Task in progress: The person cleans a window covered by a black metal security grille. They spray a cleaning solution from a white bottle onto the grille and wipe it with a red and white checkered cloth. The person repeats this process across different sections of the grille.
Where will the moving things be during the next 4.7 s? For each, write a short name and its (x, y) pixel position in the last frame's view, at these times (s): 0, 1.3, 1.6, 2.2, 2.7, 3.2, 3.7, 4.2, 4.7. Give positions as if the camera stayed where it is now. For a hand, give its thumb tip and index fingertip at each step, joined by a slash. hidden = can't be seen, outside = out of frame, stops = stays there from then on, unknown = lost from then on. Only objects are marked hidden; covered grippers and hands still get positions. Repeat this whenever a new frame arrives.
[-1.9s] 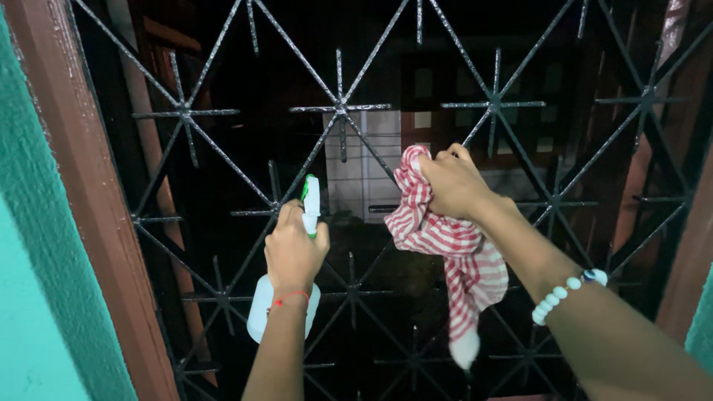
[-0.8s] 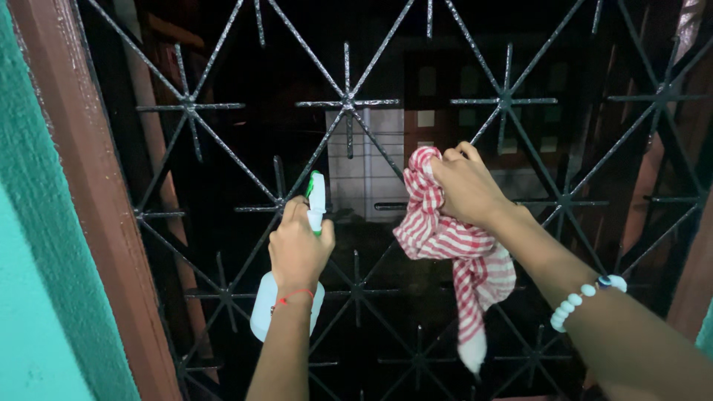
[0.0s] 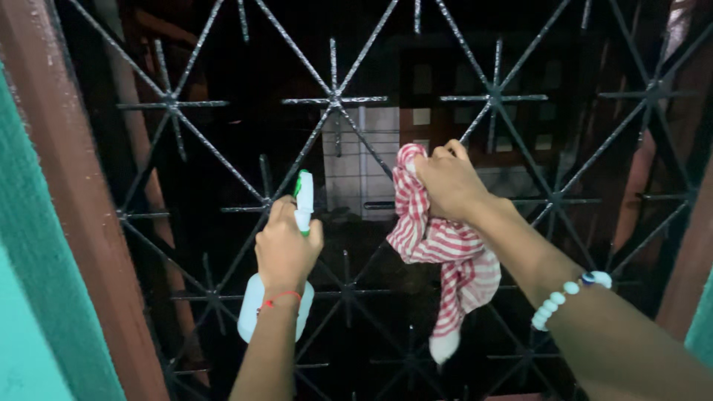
red and white checkered cloth: (446, 241) (445, 240) (433, 239) (454, 242) (432, 237) (439, 237) (440, 239) (440, 241) (418, 248)
right hand: (435, 191)/(428, 177) (435, 198)/(429, 178) (427, 193)/(427, 178) (440, 197)/(428, 178) (427, 194)/(428, 179) (433, 200)/(428, 179) (433, 203)/(434, 182) (433, 202)/(430, 181) (415, 209)/(415, 185)

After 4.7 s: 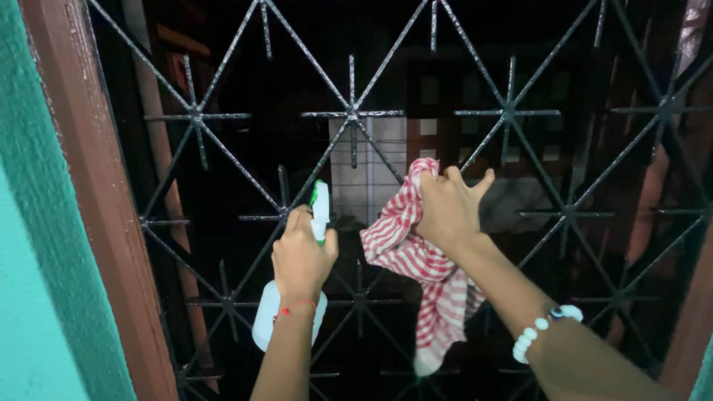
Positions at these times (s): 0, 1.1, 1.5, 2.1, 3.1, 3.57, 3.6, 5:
red and white checkered cloth: (430, 258) (432, 256) (430, 255) (434, 258) (420, 266) (423, 304) (422, 300) (414, 265)
right hand: (427, 220)/(428, 196) (426, 214)/(433, 194) (420, 217)/(427, 189) (423, 223)/(433, 189) (435, 247)/(434, 251) (442, 306)/(438, 300) (444, 304)/(441, 295) (428, 262)/(429, 251)

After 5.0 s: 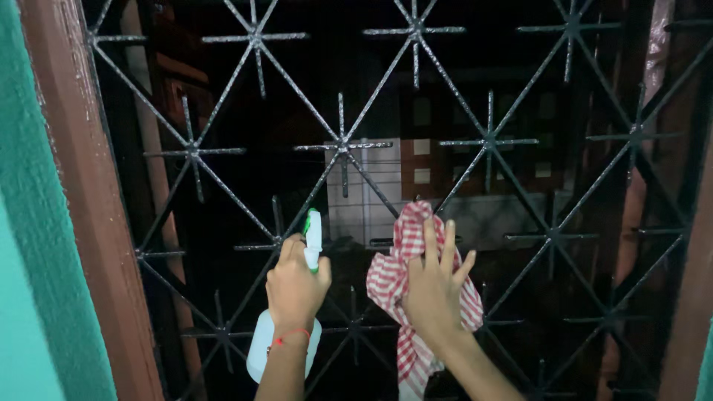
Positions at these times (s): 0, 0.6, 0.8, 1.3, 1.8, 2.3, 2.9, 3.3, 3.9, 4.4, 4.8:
red and white checkered cloth: (401, 287) (406, 275) (401, 283) (410, 287) (402, 286) (406, 281) (394, 320) (418, 280) (434, 304) (444, 312) (433, 305)
right hand: (414, 284)/(415, 273) (417, 257)/(415, 246) (413, 282)/(412, 271) (421, 290)/(431, 280) (425, 279)/(420, 266) (424, 274)/(425, 257) (410, 336)/(404, 298) (434, 254)/(434, 241) (448, 276)/(442, 243) (459, 283)/(443, 263) (449, 277)/(436, 254)

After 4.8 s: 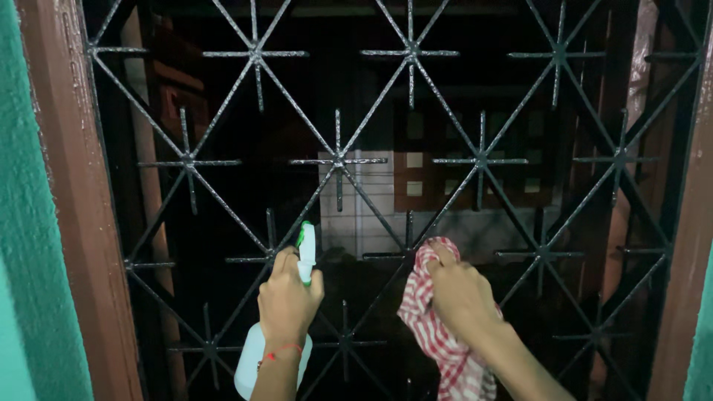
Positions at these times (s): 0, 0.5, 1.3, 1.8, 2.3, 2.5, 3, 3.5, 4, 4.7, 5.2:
red and white checkered cloth: (435, 319) (441, 319) (443, 303) (391, 293) (385, 313) (388, 329) (412, 296) (420, 331) (417, 331) (420, 334) (394, 329)
right hand: (450, 291)/(437, 267) (442, 270)/(437, 257) (437, 267)/(434, 254) (407, 261)/(400, 242) (405, 296)/(404, 289) (408, 330)/(404, 310) (427, 275)/(421, 269) (434, 332)/(432, 309) (420, 300)/(424, 275) (438, 338)/(439, 322) (414, 303)/(407, 289)

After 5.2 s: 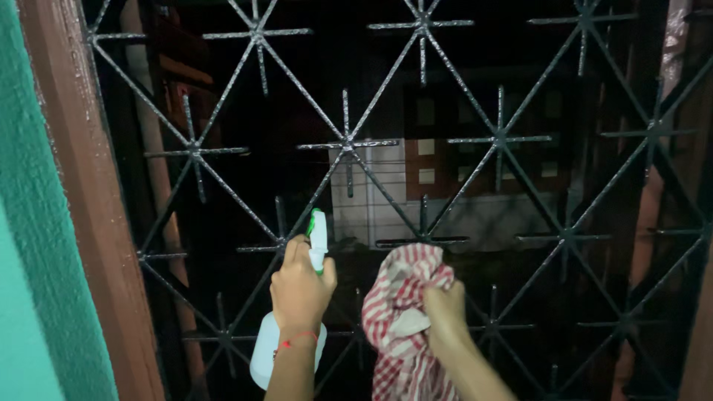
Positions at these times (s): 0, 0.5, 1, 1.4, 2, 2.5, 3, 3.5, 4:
red and white checkered cloth: (405, 319) (416, 331) (405, 340) (384, 323) (399, 328) (401, 286) (402, 318) (401, 258) (403, 321)
right hand: (426, 292)/(419, 279) (426, 290)/(424, 268) (424, 314)/(421, 290) (394, 281)/(389, 278) (404, 286)/(409, 264) (403, 285)/(395, 252) (410, 328)/(396, 314) (413, 257)/(411, 226) (429, 326)/(417, 313)

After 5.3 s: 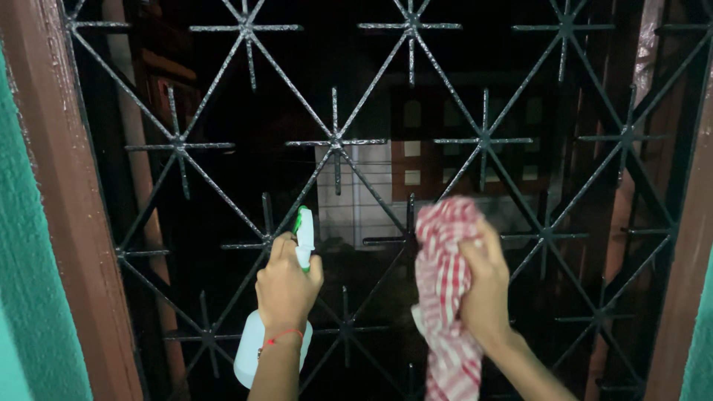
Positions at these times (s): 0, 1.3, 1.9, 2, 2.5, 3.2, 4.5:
red and white checkered cloth: (446, 290) (424, 299) (422, 263) (422, 266) (419, 307) (405, 291) (410, 320)
right hand: (462, 257)/(454, 241) (423, 304)/(425, 294) (381, 257)/(406, 227) (387, 257)/(410, 236) (403, 306)/(413, 296) (388, 273)/(409, 268) (399, 316)/(412, 308)

